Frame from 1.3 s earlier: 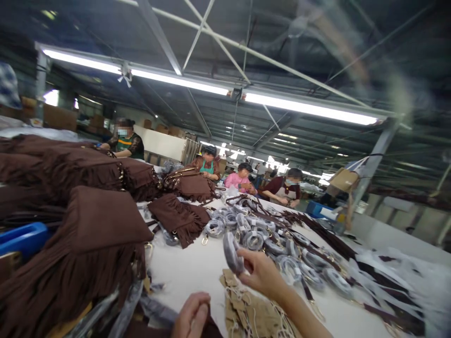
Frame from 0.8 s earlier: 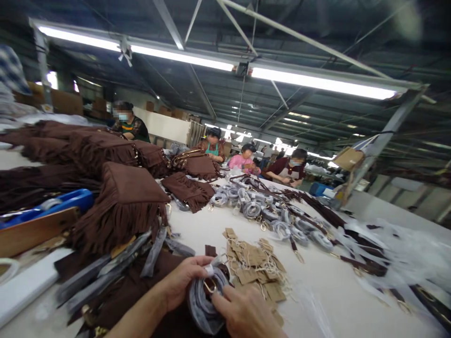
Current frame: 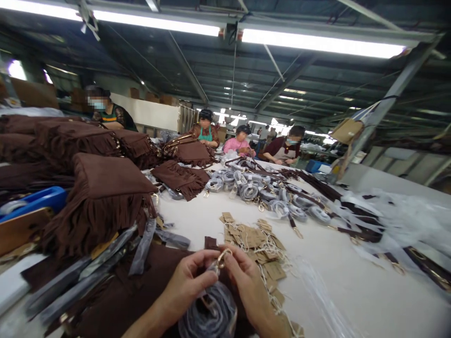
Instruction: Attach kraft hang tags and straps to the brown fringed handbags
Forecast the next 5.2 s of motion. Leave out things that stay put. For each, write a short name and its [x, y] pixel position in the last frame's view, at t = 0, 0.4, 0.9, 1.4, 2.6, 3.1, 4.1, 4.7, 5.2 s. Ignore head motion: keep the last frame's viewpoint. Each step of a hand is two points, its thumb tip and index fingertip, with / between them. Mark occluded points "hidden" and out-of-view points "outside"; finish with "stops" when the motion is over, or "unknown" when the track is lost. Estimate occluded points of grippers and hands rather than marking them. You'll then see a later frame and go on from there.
coiled strap in plastic wrap: [209, 310] [211, 319] [215, 319] [212, 309] [205, 303] [207, 305] outside outside outside
brown fringed handbag: [144, 293] [144, 293] [144, 293] [151, 292] [152, 290] [153, 290] [154, 311] [177, 311] [170, 314]
left hand: [220, 275]/[223, 262] [219, 283]/[221, 291] [221, 283]/[221, 299] [211, 268]/[213, 282] [203, 261]/[204, 274] [207, 265]/[212, 270] [263, 276]/[263, 305] [171, 331]/outside [186, 303]/[183, 306]
right hand: [226, 253]/[221, 254] [233, 257]/[232, 274] [233, 254]/[234, 273] [231, 264]/[233, 284] [238, 269]/[241, 284] [235, 269]/[238, 285] [239, 284]/[236, 297] outside outside

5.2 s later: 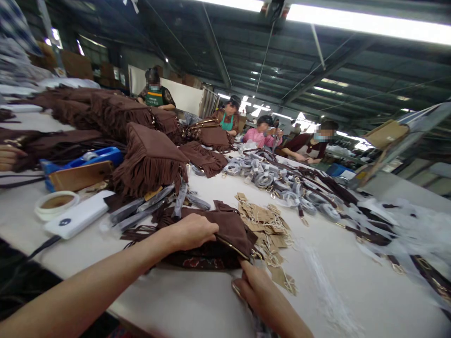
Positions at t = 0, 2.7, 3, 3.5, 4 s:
coiled strap in plastic wrap: [262, 325] [262, 325] [262, 325] [241, 265] [239, 266]
brown fringed handbag: [201, 240] [201, 227] [200, 221] [198, 221] [194, 223]
left hand: [213, 236]/[210, 238] [234, 235]/[234, 235] [231, 238]/[225, 240] [236, 237]/[236, 232] [230, 231]/[232, 235]
right hand: [241, 282]/[233, 272] [233, 236]/[229, 235] [240, 239]/[236, 231] [239, 228]/[237, 230] [236, 230]/[232, 236]

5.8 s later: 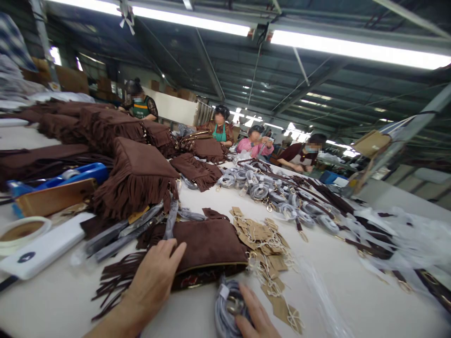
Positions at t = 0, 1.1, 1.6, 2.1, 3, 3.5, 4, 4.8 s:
brown fringed handbag: [194, 249] hidden [199, 240] [186, 258] [187, 251] [189, 249] [179, 262] [179, 262]
kraft hang tag: hidden hidden hidden hidden hidden [273, 221] [285, 232] [257, 306]

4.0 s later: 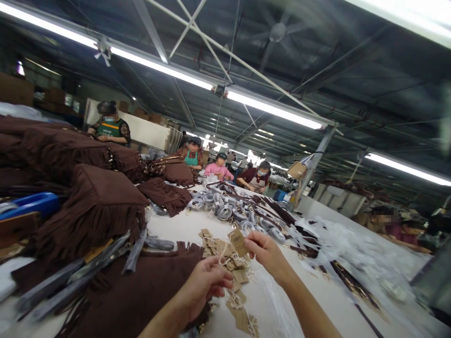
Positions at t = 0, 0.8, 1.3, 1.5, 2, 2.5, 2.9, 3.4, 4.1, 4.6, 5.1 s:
brown fringed handbag: [148, 293] [148, 293] [149, 295] [151, 294] [158, 288] [155, 289] [152, 291] [148, 297] [152, 298] [153, 297] [155, 290]
kraft hang tag: [239, 243] [218, 310] [235, 317] [236, 323] [235, 324] [234, 325] [236, 332] [235, 336] [235, 315] hidden hidden
left hand: [229, 270]/[228, 263] [227, 279]/[228, 292] [213, 305]/[216, 312] [209, 310]/[214, 309] [218, 288]/[216, 306] [215, 298]/[213, 298] [212, 302]/[218, 311] [209, 309]/[213, 313] [205, 311]/[211, 310] [203, 314]/[209, 313] [206, 302]/[207, 300]
right hand: [245, 241]/[247, 249] [230, 281]/[227, 290] [223, 286]/[221, 297] [222, 295]/[222, 308] [221, 294]/[219, 306] [218, 296]/[216, 305] [221, 300]/[219, 309] [223, 293]/[225, 305] [224, 288]/[222, 299] [218, 304]/[220, 316] [222, 313]/[224, 323]

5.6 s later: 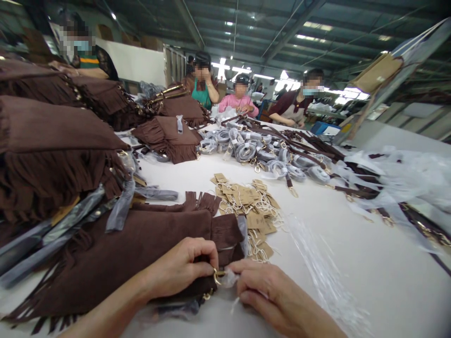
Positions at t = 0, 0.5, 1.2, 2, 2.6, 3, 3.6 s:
brown fringed handbag: [148, 250] [143, 254] [141, 255] [139, 254] [140, 256] [142, 258] [135, 256]
kraft hang tag: hidden [245, 308] [244, 309] [244, 310] [244, 309] [239, 307] [223, 311]
left hand: [212, 272]/[214, 278] [209, 273]/[215, 277] [209, 273]/[213, 274] [201, 262]/[207, 266] [216, 254]/[218, 258] [218, 262]/[219, 271] [208, 265]/[212, 262]
right hand: [244, 290]/[248, 312] [232, 269]/[232, 282] [230, 271]/[227, 281] [227, 275]/[218, 268] [221, 256]/[224, 266] [221, 251]/[224, 258] [223, 284]/[222, 282]

